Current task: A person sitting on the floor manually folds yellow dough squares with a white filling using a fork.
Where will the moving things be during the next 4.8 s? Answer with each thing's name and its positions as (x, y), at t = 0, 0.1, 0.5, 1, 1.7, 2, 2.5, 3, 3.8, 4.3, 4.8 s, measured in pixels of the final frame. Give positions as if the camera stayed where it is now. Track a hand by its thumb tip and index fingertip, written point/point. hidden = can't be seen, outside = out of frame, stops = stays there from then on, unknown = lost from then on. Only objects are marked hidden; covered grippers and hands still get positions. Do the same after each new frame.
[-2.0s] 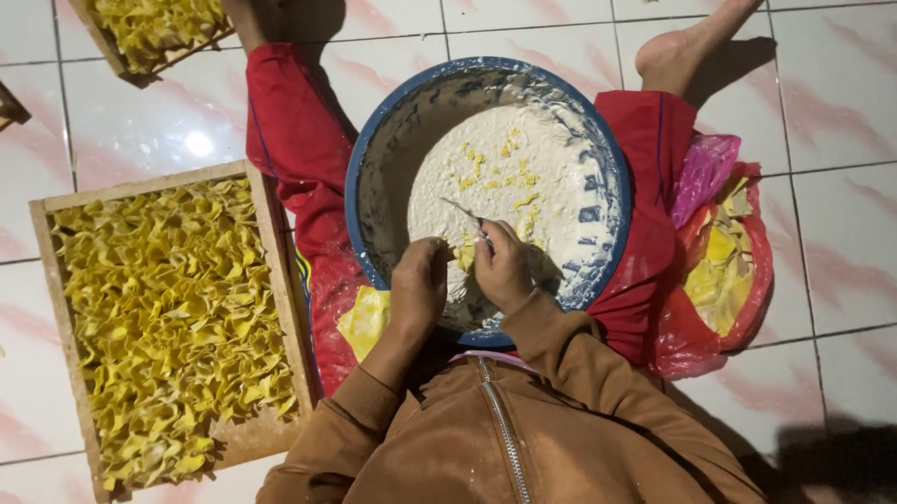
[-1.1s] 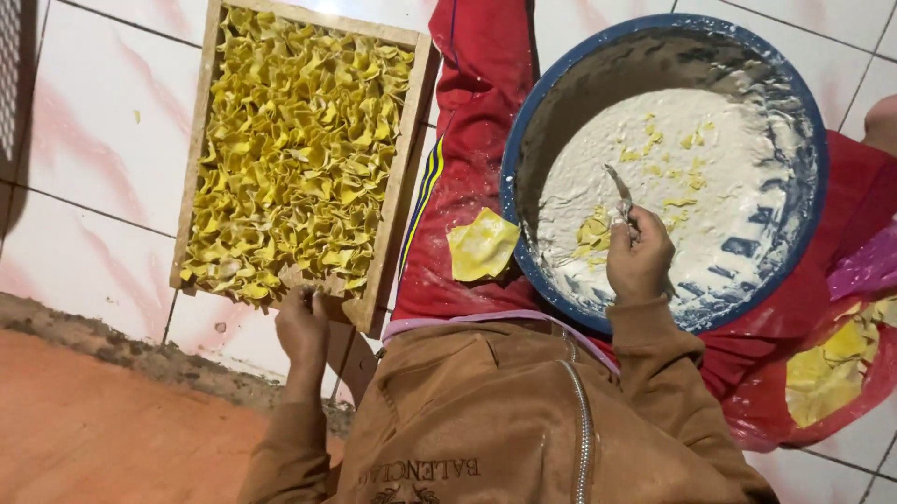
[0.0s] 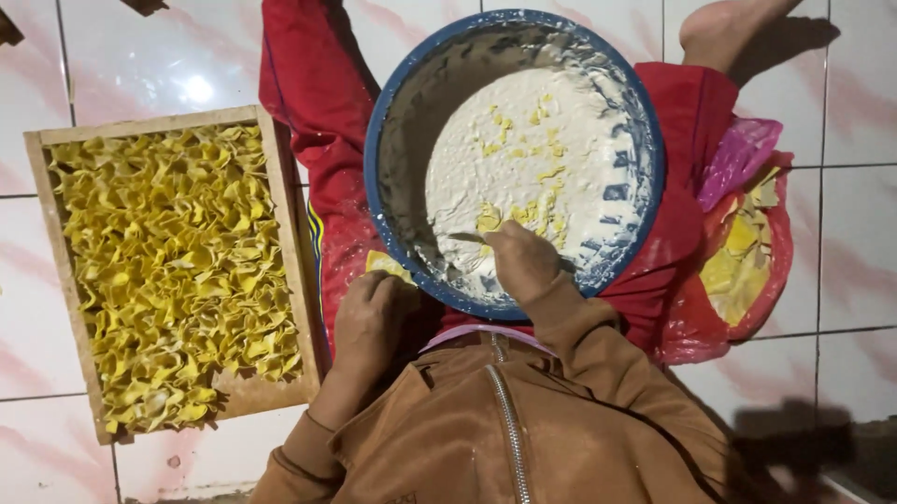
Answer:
metal fork: (478, 238) (473, 246) (481, 263) (475, 252) (448, 259) (459, 253) (477, 247) (471, 250) (480, 247) (500, 222) (501, 221)
yellow dough square: (390, 270) (386, 269) (387, 274) (380, 259) (410, 244) (407, 237) (409, 231) (446, 266) (465, 261) (465, 252) (478, 249)
left hand: (411, 290)/(401, 284) (412, 291)/(397, 278) (397, 288)/(393, 289) (369, 276)/(359, 281) (384, 250)/(391, 242) (379, 251)/(386, 242) (383, 235)/(392, 224) (437, 255)/(448, 270) (455, 255)/(458, 237) (454, 254)/(459, 238) (463, 257)/(460, 239)
right hand: (497, 248)/(483, 245) (488, 256)/(481, 256) (490, 274)/(485, 274) (493, 264)/(481, 253) (476, 268)/(459, 260) (486, 267)/(475, 259) (484, 269)/(487, 254) (462, 249)/(461, 238) (466, 248)/(468, 242) (500, 240)/(493, 249) (477, 261)/(488, 246)

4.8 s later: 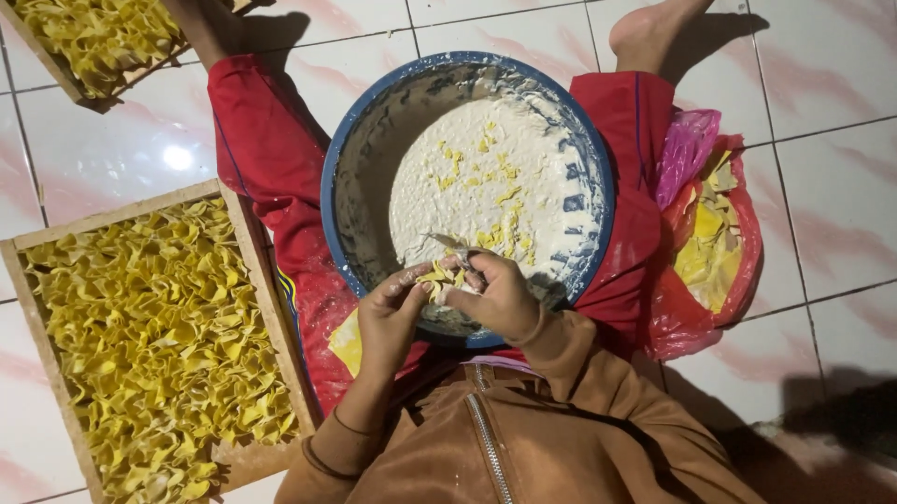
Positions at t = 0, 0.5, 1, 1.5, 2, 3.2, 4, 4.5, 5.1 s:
metal fork: (460, 248) (443, 252) (444, 260) (460, 243) (456, 243) (446, 264) (461, 271) (432, 279) (428, 285)
yellow dough square: (442, 279) (432, 272) (432, 274) (431, 289) (231, 437) hidden hidden hidden hidden
yellow dough square: (348, 342) (348, 342) (348, 342) (348, 342) (348, 342) (360, 339) (325, 329) (331, 302) (390, 282)
left hand: (430, 288)/(424, 271) (421, 281)/(417, 266) (431, 283)/(423, 270) (439, 298)/(437, 284) (237, 417)/(228, 418) (371, 356)/(364, 348) (307, 337)/(312, 331) (318, 300)/(322, 306) (365, 281)/(385, 272)
right hand: (442, 290)/(452, 274) (439, 279)/(439, 258) (444, 267)/(443, 262) (460, 264)/(454, 269) (457, 268)/(459, 271) (469, 274)/(456, 266) (470, 283)/(464, 280) (452, 286)/(438, 284) (454, 288)/(430, 281)

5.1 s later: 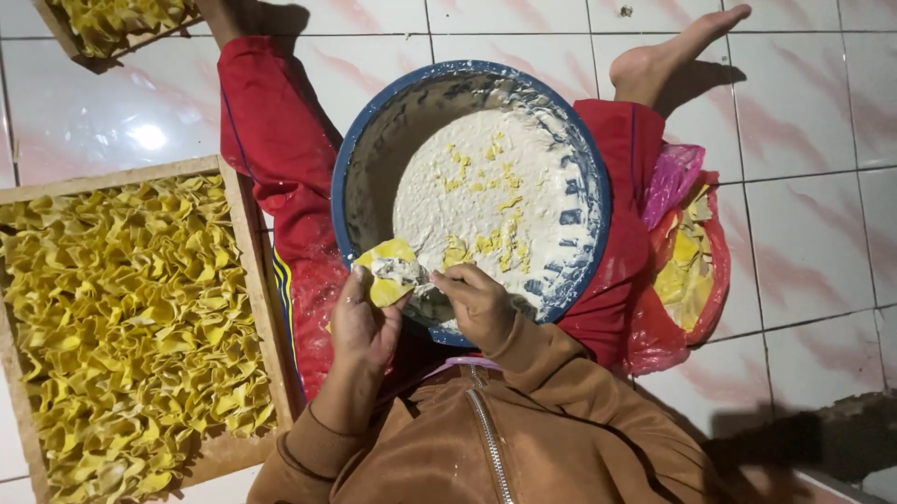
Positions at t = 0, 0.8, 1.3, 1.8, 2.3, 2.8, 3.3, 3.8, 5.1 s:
metal fork: (425, 277) (440, 303) (436, 305) (445, 266) (432, 276) (456, 287) (450, 292) (458, 284) (457, 264)
yellow dough square: (388, 270) (350, 263) (347, 262) (391, 268) (388, 264) (411, 278) (429, 302) (421, 299) (442, 286)
left hand: (361, 267)/(381, 261) (326, 265)/(335, 268) (320, 265)/(329, 271) (367, 250)/(375, 268) (359, 261)/(380, 253) (381, 262)/(401, 260) (412, 282)/(434, 309) (416, 294)/(430, 278) (432, 298)/(431, 277)
right hand: (450, 283)/(428, 273) (452, 306)/(440, 305) (444, 304)/(434, 300) (471, 281)/(459, 269) (470, 286)/(450, 277) (450, 284)/(443, 276) (442, 292)/(437, 276) (449, 285)/(448, 278) (441, 298)/(453, 275)

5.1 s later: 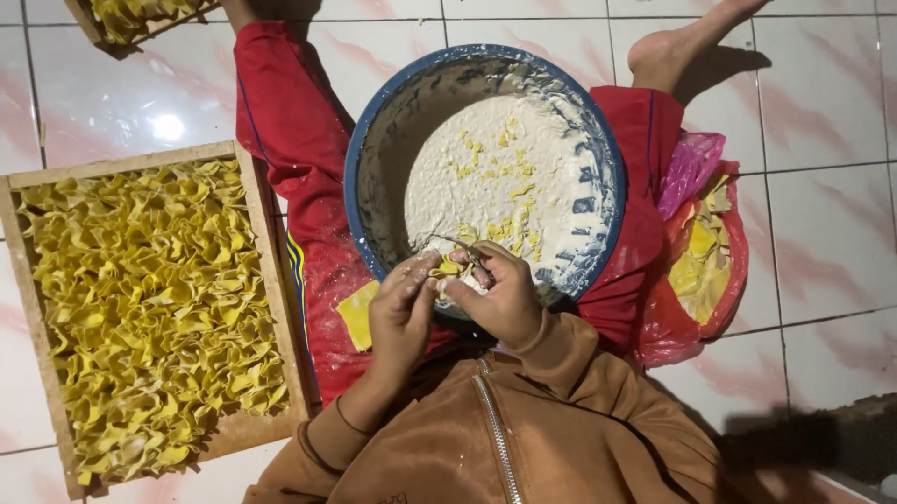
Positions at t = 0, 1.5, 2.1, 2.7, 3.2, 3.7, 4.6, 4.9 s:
metal fork: (462, 246) (456, 238) (464, 261) (471, 280) (465, 274) (437, 263) (457, 270) (450, 269)
yellow dough square: (447, 267) (232, 422) hidden hidden hidden hidden hidden hidden
yellow dough square: (359, 314) (359, 314) (375, 299) (365, 305) (331, 296) (384, 257) (352, 264) (353, 264)
left hand: (437, 280)/(435, 258) (246, 409)/(238, 415) (380, 315)/(378, 307) (345, 316)/(347, 315) (317, 303)/(313, 321) (368, 256)/(378, 271) (321, 268)/(339, 268) (322, 280)/(334, 275)
right hand: (446, 280)/(458, 258) (457, 257)/(457, 255) (480, 267)/(473, 264) (482, 282)/(477, 282) (470, 282)/(464, 280) (456, 278)/(443, 266) (472, 274)/(472, 276) (466, 272)/(462, 277)

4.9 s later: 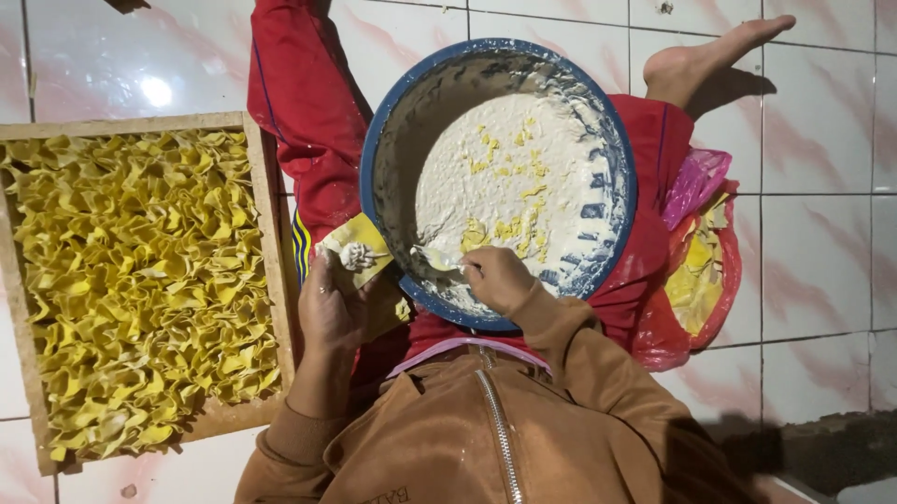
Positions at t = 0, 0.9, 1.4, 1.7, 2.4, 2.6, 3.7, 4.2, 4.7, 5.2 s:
metal fork: (451, 265) (444, 275) (445, 282) (451, 276) (448, 287) (463, 272) (484, 251) (490, 252) (458, 253) (467, 261)
yellow dough square: (356, 252) (366, 258) (411, 297) (409, 278) (428, 292) (431, 282) (442, 280) (470, 259) (445, 274) (454, 275)
left hand: (323, 266)/(335, 262) (341, 257)/(350, 266) (378, 275)/(387, 286) (383, 257)/(392, 269) (416, 262)/(437, 274) (406, 279)/(426, 261) (443, 288)/(439, 279) (475, 280)/(476, 263) (434, 276)/(425, 259) (444, 287)/(437, 277)
right hand: (468, 269)/(462, 273) (466, 282)/(453, 273) (481, 275)/(461, 272) (462, 292)/(458, 279) (444, 288)/(443, 282) (464, 277)/(462, 276) (479, 270)/(478, 284) (486, 267)/(488, 266) (464, 282)/(453, 260) (460, 277)/(467, 282)

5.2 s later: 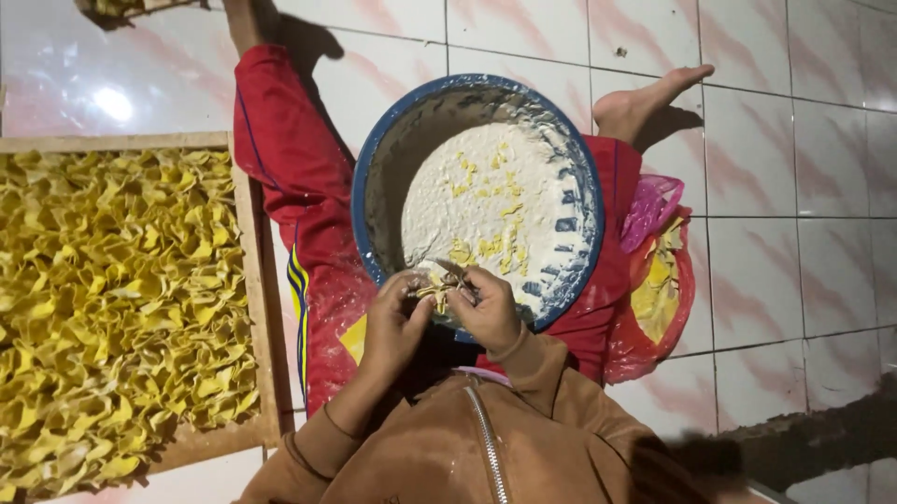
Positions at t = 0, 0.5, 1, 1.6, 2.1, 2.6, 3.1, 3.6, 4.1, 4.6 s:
metal fork: (454, 273) (469, 267) (465, 271) (469, 279) (461, 300) (479, 282) (458, 288) (449, 265) (473, 216) (496, 170)
yellow dough square: (439, 287) (423, 296) (178, 434) hidden hidden hidden hidden hidden hidden hidden
yellow dough square: (356, 337) (356, 337) (356, 337) (356, 337) (377, 318) (352, 320) (374, 300) (439, 253) (407, 153) (467, 160)
left hand: (433, 298)/(425, 288) (427, 298)/(420, 293) (185, 431)/(184, 427) (207, 421)/(201, 422) (382, 342)/(387, 332) (329, 336)/(328, 325) (340, 300)/(343, 316) (396, 244)/(411, 250) (362, 151)/(377, 158) (429, 155)/(437, 165)
right hand: (448, 288)/(454, 293) (474, 282)/(475, 267) (471, 282)/(472, 277) (477, 286)/(475, 283) (478, 310)/(476, 307) (494, 295)/(478, 293) (470, 294)/(463, 296) (473, 268)/(456, 259) (495, 222)/(492, 228) (514, 181)/(507, 172)

